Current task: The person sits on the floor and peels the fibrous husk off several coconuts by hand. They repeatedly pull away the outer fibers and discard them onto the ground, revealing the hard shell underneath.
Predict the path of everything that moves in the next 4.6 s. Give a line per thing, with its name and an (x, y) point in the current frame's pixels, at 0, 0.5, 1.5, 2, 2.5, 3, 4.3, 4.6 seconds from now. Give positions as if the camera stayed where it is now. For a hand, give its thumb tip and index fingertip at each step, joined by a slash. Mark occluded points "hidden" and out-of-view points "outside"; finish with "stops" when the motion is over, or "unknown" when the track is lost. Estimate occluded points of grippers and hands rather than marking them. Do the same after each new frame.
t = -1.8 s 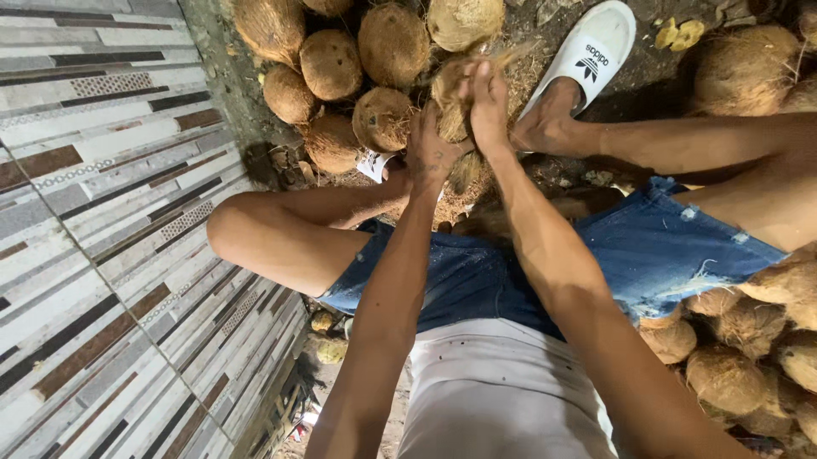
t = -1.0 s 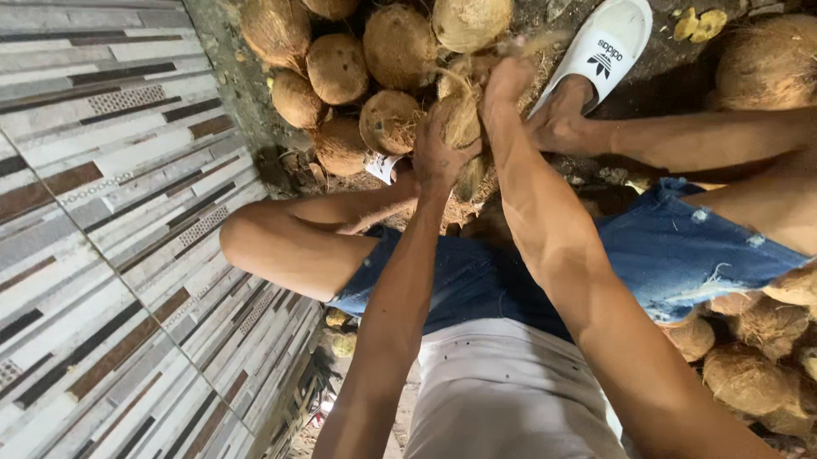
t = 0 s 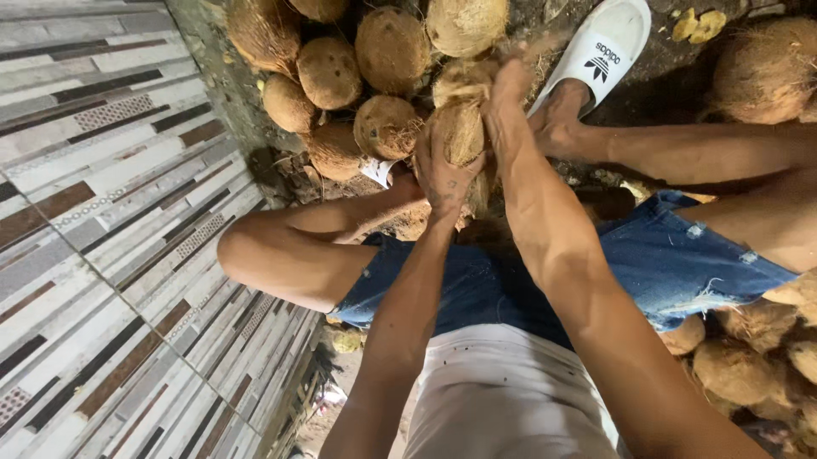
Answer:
brown fibrous coconut: (456, 136) (463, 144) (471, 150) (465, 138) (466, 136) (473, 136) hidden hidden
bunch of long husk strips: (535, 50) (521, 76) (531, 67) (529, 42) (547, 43) outside outside outside
left hand: (490, 151)/(437, 115) (500, 159)/(444, 119) (511, 166)/(455, 126) (502, 142)/(444, 115) (504, 145)/(449, 112) (504, 137)/(454, 105) unknown
right hand: (522, 49)/(507, 57) (491, 67)/(508, 53) (525, 58)/(522, 62) (510, 61)/(494, 74) (576, 19)/(569, 25) outside outside outside

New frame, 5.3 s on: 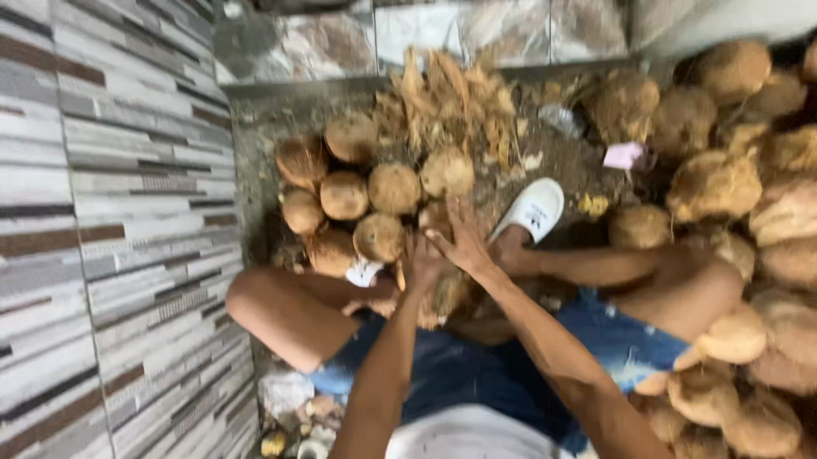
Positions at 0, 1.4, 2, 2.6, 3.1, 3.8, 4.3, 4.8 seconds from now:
left hand: (447, 258)/(428, 233) (441, 249)/(401, 223) (452, 265)/(414, 222) (449, 267)/(427, 221) (464, 270)/(427, 228) (460, 256)/(418, 218) (466, 260)/(421, 221) (465, 261)/(423, 224)
right hand: (428, 237)/(443, 195) (480, 211)/(456, 221) (459, 210)/(461, 211) (452, 272)/(467, 267) (457, 258)/(464, 271) (452, 221)/(456, 225) (485, 180)/(467, 194) (461, 193)/(457, 186)

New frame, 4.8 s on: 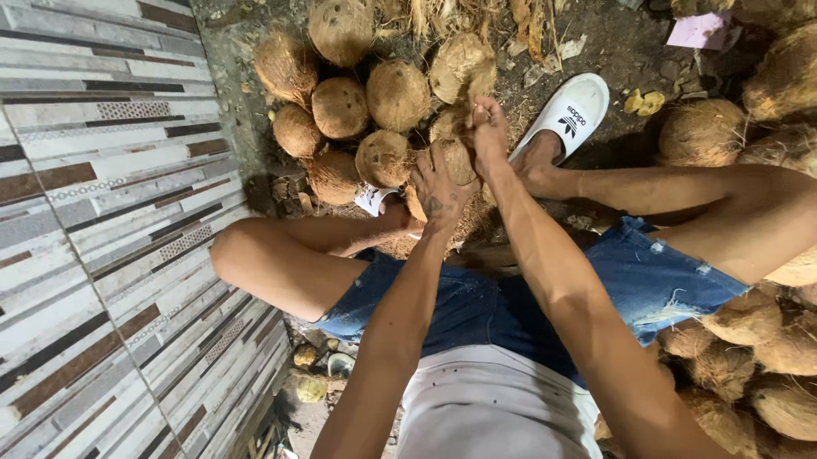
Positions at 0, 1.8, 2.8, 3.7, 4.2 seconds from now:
clump of husk fibers: (479, 92) (544, 67) outside outside hidden
left hand: (484, 184)/(435, 143) (490, 189)/(438, 148) (491, 181)/(442, 148) (491, 190)/(442, 150) (468, 163)/(428, 133)
right hand: (480, 101)/(474, 92) (545, 79)/(525, 92) outside (454, 36)/(449, 19) (457, 223)/(467, 164)

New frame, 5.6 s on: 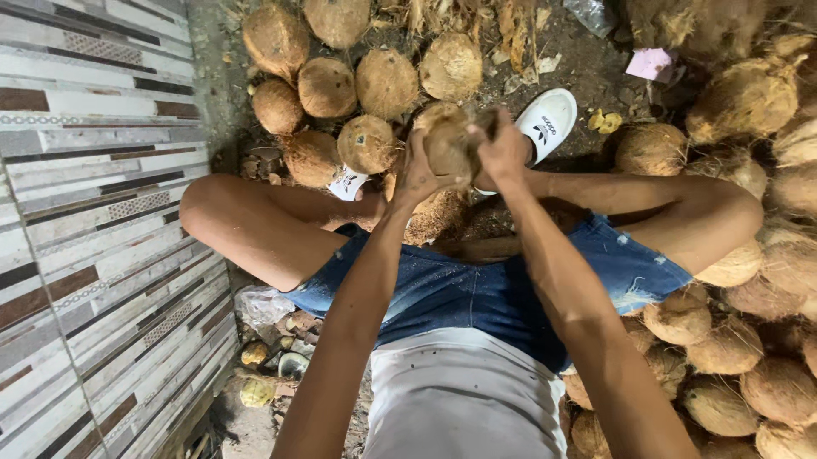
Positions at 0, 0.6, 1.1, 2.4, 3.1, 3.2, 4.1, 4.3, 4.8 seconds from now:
brown fibrous coconut: (448, 150) (433, 155) (436, 153) (447, 164) (449, 162) (451, 161) (454, 167) stops
left hand: (469, 183)/(432, 128) (457, 155)/(410, 140) (457, 165)/(426, 130) (480, 173)/(446, 130) (482, 182)/(453, 133) (480, 185)/(457, 135) (481, 186)/(458, 137) (483, 183)/(450, 133) (474, 189)/(444, 139)
right hand: (465, 134)/(488, 119) (446, 145)/(464, 116) (431, 128)/(453, 129) (447, 141)/(451, 141) (459, 135)/(456, 137) (459, 133)/(463, 135) (468, 120)/(476, 136) (453, 148)/(458, 139) (475, 131)/(485, 143)

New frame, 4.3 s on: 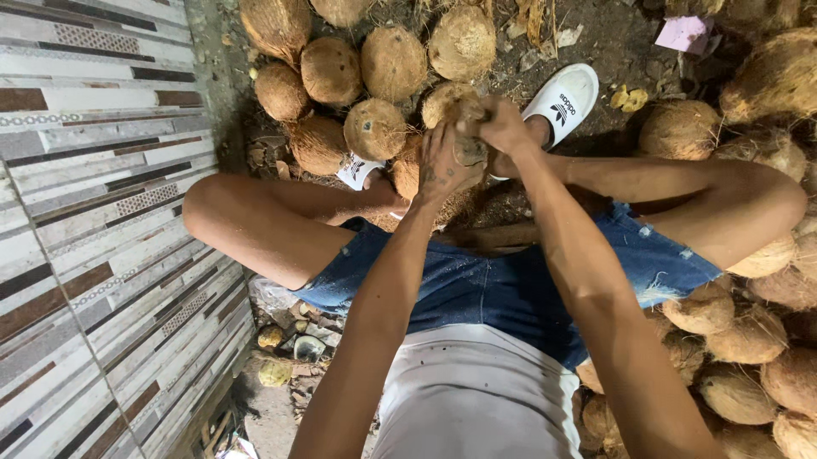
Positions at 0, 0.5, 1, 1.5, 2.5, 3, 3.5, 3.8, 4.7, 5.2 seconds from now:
brown fibrous coconut: (462, 156) (458, 158) (441, 160) (443, 151) (437, 127) (442, 144) stops
small tuft of husk fibers: (471, 112) (497, 105) (452, 110) (512, 43) (469, 56) outside outside hidden hidden hidden
left hand: (493, 170)/(458, 116) (484, 176)/(452, 123) (471, 167)/(435, 129) (473, 157)/(427, 126) (471, 117)/(435, 115) (466, 135)/(425, 135) (470, 131)/(425, 130) (472, 135)/(429, 131) (471, 159)/(435, 112) (465, 164)/(435, 114)
right hand: (461, 134)/(466, 122) (485, 113)/(495, 125) (435, 97)/(450, 114) (555, 3)/(521, 39) (465, 60)/(468, 44) outside (421, 18)/outside outside (447, 118)/(460, 106) (448, 99)/(461, 109)

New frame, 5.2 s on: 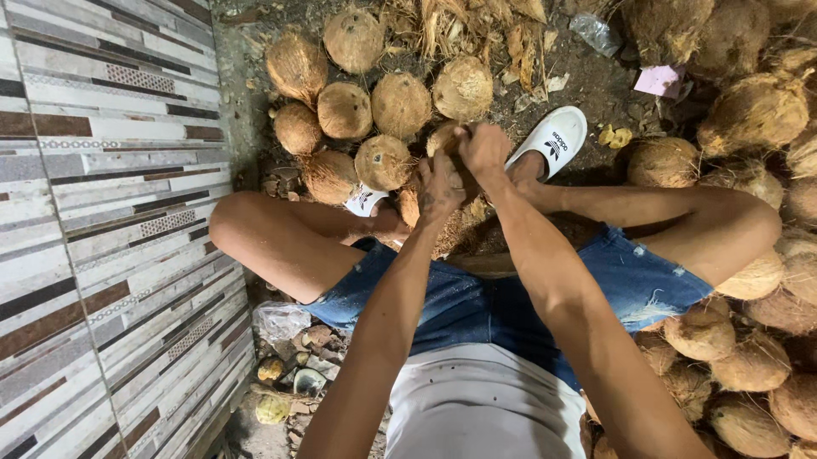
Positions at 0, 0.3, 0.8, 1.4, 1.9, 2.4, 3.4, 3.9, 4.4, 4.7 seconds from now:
brown fibrous coconut: (447, 173) (454, 174) (446, 173) (452, 176) (456, 174) (461, 175) (466, 177) (455, 179) stops
left hand: (469, 194)/(441, 148) (479, 195)/(447, 150) (478, 191)/(444, 147) (479, 194)/(444, 148) (467, 131)/(461, 114) (476, 123)/(475, 123) (480, 130)/(478, 140) (464, 120)/(466, 134) (477, 134)/(466, 144) (472, 127)/(458, 138)
right hand: (454, 135)/(465, 144) (473, 134)/(475, 146) (460, 147)/(473, 150) (486, 140)/(485, 146) (467, 131)/(474, 118) (489, 135)/(479, 138) (499, 139)/(490, 145) (502, 144)/(500, 153) (485, 137)/(477, 142) (508, 139)/(492, 155)

